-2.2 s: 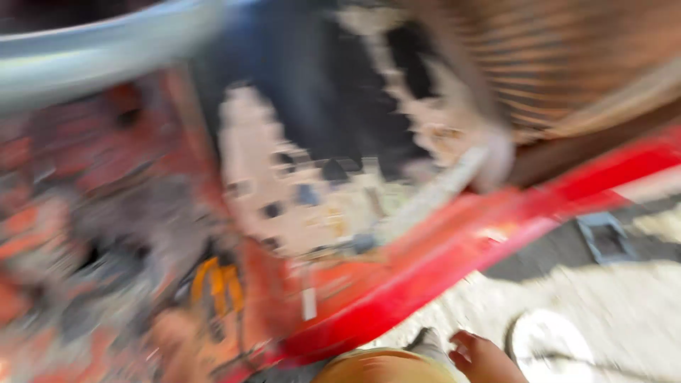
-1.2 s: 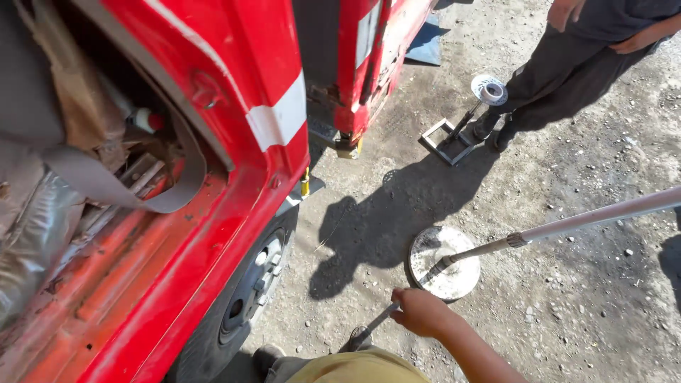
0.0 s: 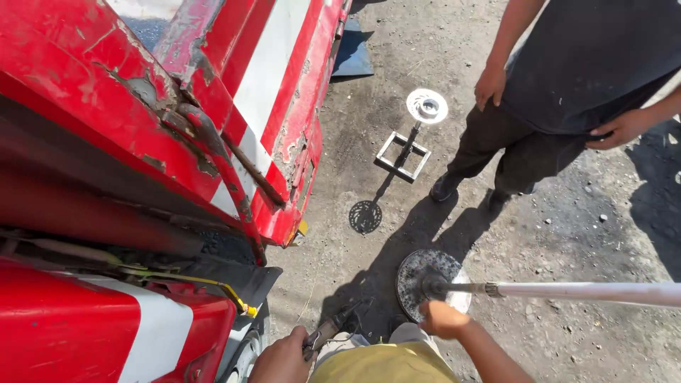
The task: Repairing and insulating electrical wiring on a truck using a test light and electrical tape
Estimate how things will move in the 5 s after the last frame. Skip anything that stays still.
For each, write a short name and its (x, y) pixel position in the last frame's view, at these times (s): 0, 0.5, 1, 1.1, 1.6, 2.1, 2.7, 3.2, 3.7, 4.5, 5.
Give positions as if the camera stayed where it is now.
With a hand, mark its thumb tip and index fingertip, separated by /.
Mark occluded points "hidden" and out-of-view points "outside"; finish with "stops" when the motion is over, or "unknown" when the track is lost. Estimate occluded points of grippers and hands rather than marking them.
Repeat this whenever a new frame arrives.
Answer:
test light probe with black lead: (322, 334) (367, 352) (365, 352) (354, 357) (330, 357) (323, 338) (317, 340) (357, 308) (415, 274) (447, 180) (440, 139)
left hand: (311, 357)/(301, 348) outside/(353, 381) (352, 378)/(355, 379) (342, 380)/(346, 378) (310, 382)/(310, 365) (300, 356)/(303, 340) (302, 353)/(299, 342) (336, 318)/(334, 318) (395, 277)/(390, 272) (383, 182)/(388, 189) (422, 129)/(427, 141)

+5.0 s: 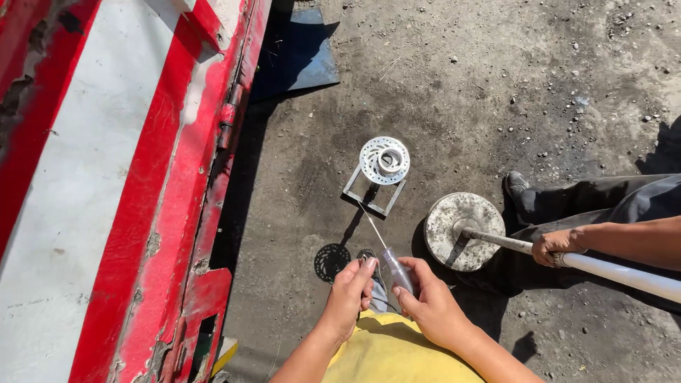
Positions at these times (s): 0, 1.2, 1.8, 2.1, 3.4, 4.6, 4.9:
test light probe with black lead: (396, 270) (453, 197) (385, 145) (359, 133) (413, 212) (428, 118) (418, 120)
white tape roll: (389, 161) (389, 161) (389, 161) (389, 161) (389, 161) (431, 93) (434, 88)
metal stool with brake disc seat: (379, 176) (379, 176) (379, 176) (379, 176) (379, 176) (411, 105) (418, 111)
left hand: (368, 263)/(378, 270) (451, 178)/(461, 167) (370, 121)/(386, 129) (353, 136)/(356, 141) (411, 214)/(413, 219) (435, 110)/(426, 121) (434, 104)/(433, 107)
right hand: (398, 293)/(398, 267) (462, 196)/(450, 194) (446, 109)/(444, 100) (442, 8)/(440, 7) (388, 98)/(389, 107) (414, 76)/(417, 76) (405, 78)/(404, 81)

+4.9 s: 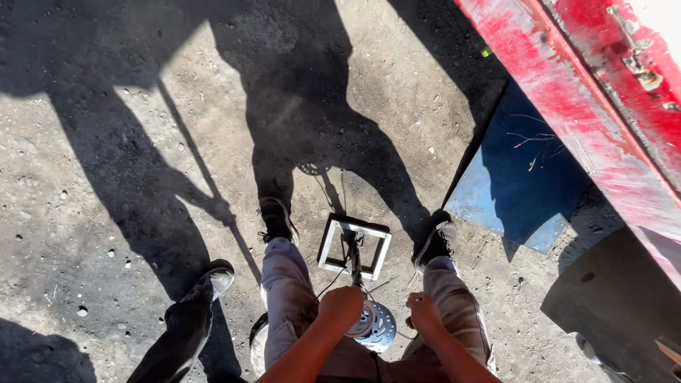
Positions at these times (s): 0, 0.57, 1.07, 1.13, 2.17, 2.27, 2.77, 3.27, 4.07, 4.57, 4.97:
test light probe with black lead: (354, 279) (357, 217) (369, 245) (368, 251) (340, 254) (333, 250) (337, 235) (329, 236) (358, 243) (356, 237) (358, 234)
white tape roll: (361, 318) (385, 229) (398, 244) (397, 249) (340, 218) (323, 215) (355, 220) (347, 213) (369, 252) stops
metal stool with brake disc seat: (362, 285) (378, 276) stops
left hand: (352, 306)/(351, 303) (381, 240)/(375, 227) (400, 267)/(396, 255) (394, 270)/(394, 258) (336, 243)/(346, 229) (324, 239)/(327, 215) (349, 235)/(351, 221) (341, 225)/(349, 220) (367, 250)/(374, 253) (368, 244)/(374, 248) (369, 244)/(376, 247)
right hand: (411, 301)/(410, 299) (441, 244)/(454, 229) (425, 271)/(430, 263) (426, 275)/(429, 267) (415, 254)/(419, 245) (423, 254)/(425, 248) (381, 263)/(383, 253) (399, 240)/(409, 227) (387, 234)/(382, 249) (520, 186)/(518, 190) (505, 201)/(508, 193)

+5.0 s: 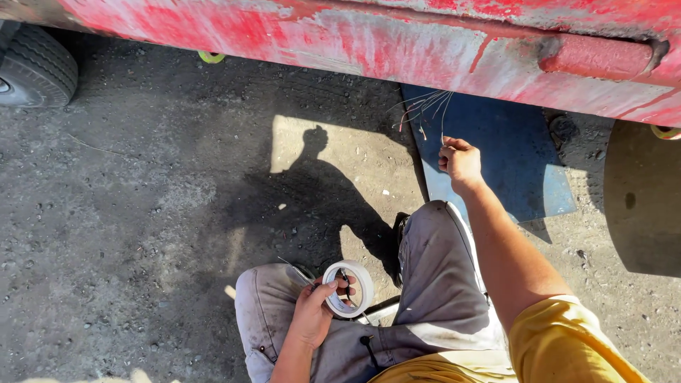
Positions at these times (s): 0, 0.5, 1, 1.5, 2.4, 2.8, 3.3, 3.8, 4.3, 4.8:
test light probe with black lead: (314, 282) (312, 284) (311, 287) (307, 289) (306, 290) (305, 289) (298, 287) (300, 289) (294, 294) (292, 294)
white tape roll: (347, 288) (345, 289) (344, 288) (339, 289) (338, 289) (337, 289) (301, 257) (300, 267) stops
left hand: (332, 284)/(343, 283) (330, 286)/(340, 284) (327, 285)/(339, 283) (323, 287)/(334, 284) (321, 288)/(333, 285) (321, 287)/(331, 285) (292, 269)/(299, 262) (287, 276)/(300, 272) stops
right hand: (444, 149)/(440, 140) (464, 159)/(457, 151) (460, 158)/(460, 152) (456, 153)/(456, 150) (455, 143)/(444, 146) (470, 138)/(468, 132) (385, 238)/(376, 226) (348, 312)/(353, 309) (361, 310)/(369, 310) (371, 313)/(379, 310)

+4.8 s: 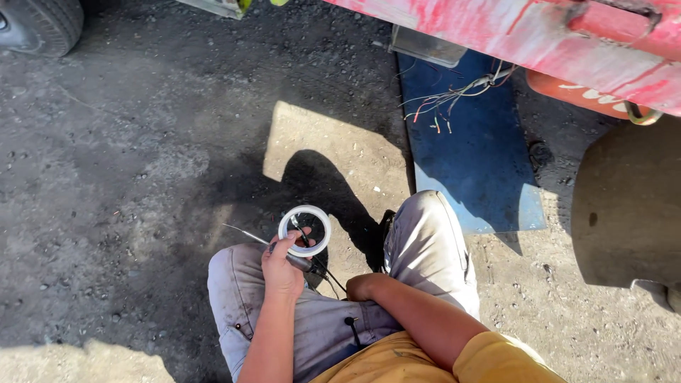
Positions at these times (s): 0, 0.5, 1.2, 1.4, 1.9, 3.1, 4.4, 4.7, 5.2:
test light probe with black lead: (289, 256) (301, 252) (326, 247) (332, 246) (326, 248) (327, 237) (330, 256) (324, 242) (312, 270)
white tape roll: (304, 231) (315, 225) (342, 221) (349, 220) (343, 221) (350, 218) (349, 231) (348, 231) (326, 238)
left hand: (292, 236)/(296, 235) (303, 231)/(304, 228) (329, 223)/(335, 221) (336, 221)/(342, 221) (330, 222)/(336, 220) (336, 219)/(340, 219) (338, 231)/(344, 231) (340, 231)/(342, 232) (320, 244)/(324, 242)
right hand: (352, 300)/(360, 298) (354, 299)/(362, 293) (366, 270)/(370, 264) (428, 234)/(435, 220) (437, 230)/(459, 203) (428, 226)/(450, 200) (449, 179)/(452, 144) (395, 221)/(401, 190) (341, 308)/(335, 296)

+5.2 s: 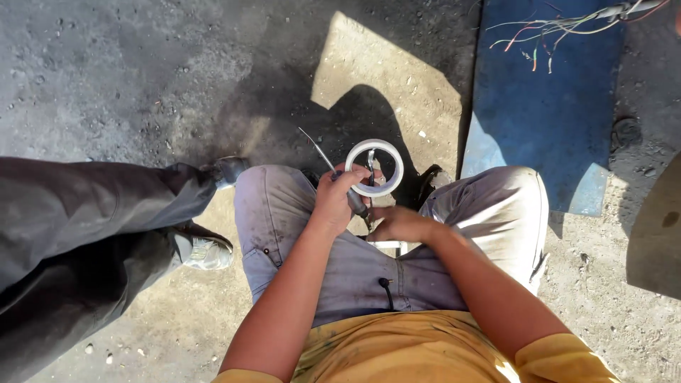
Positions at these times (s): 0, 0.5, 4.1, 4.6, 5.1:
test light probe with black lead: (351, 197) (340, 200) (616, 232) (545, 93) (275, 234)
white tape roll: (373, 167) (366, 178) hidden hidden (316, 250)
left hand: (366, 172)/(370, 170) (355, 184)/(356, 182) unknown
right hand: (373, 240)/(368, 226) (370, 215)/(371, 214) (666, 181)/(657, 166) (530, 95)/(533, 93) (572, 72)/(568, 72)

